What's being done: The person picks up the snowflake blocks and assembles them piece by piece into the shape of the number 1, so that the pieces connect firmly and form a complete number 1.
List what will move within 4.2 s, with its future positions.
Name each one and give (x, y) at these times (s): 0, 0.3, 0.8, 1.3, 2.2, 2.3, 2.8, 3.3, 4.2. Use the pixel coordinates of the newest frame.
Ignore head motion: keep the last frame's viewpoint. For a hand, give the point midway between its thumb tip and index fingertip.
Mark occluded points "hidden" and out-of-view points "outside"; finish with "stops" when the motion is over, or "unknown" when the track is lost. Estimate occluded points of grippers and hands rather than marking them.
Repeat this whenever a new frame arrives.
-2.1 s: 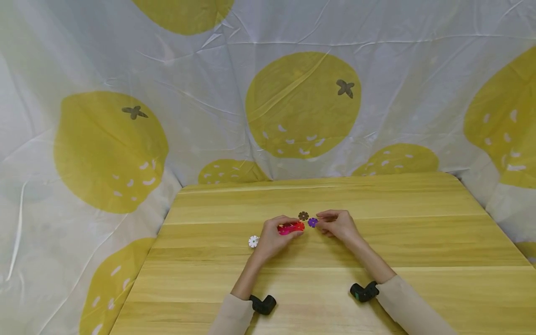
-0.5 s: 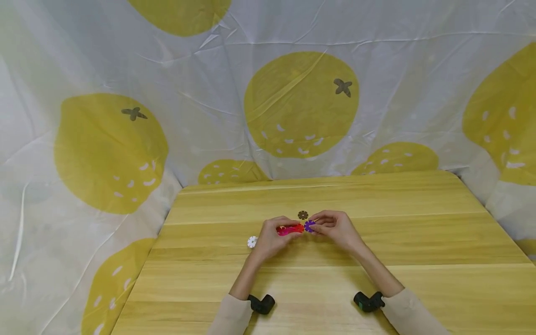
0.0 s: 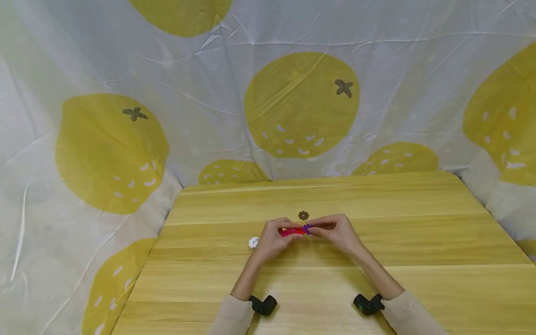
red snowflake block: (298, 231) (297, 228) (296, 228) (299, 226) (290, 222) (290, 221) (291, 221) (292, 222) (294, 224)
purple snowflake block: (307, 229) (306, 227) (305, 227) (307, 223) (298, 219) (298, 218) (300, 218) (301, 220) (302, 224)
left hand: (298, 232) (296, 229) (295, 230) (295, 228) (295, 221) (294, 220) (296, 220) (297, 222) (299, 225)
right hand: (304, 228) (303, 226) (304, 226) (306, 222) (304, 212) (303, 212) (299, 221) (304, 219) (307, 222)

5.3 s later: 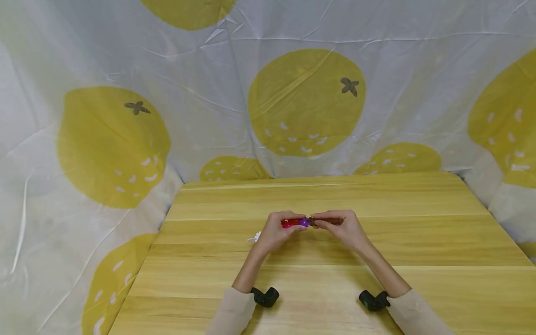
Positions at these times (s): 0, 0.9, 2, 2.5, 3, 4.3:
chain of pink, yellow and white snowflake blocks: (286, 224) (290, 222) (308, 221) (309, 222) (313, 226) (316, 229)
red snowflake block: (296, 222) (306, 214) (309, 197) (311, 198) (313, 204) (312, 211)
purple snowflake block: (304, 222) (315, 211) (311, 189) (312, 190) (313, 197) (311, 204)
brown snowflake block: (312, 221) (323, 207) (314, 183) (315, 185) (314, 191) (310, 198)
left hand: (301, 224) (288, 224) (301, 210) (303, 211) (308, 225) (310, 230)
right hand: (309, 220) (320, 209) (304, 219) (308, 223) (311, 227) (314, 230)

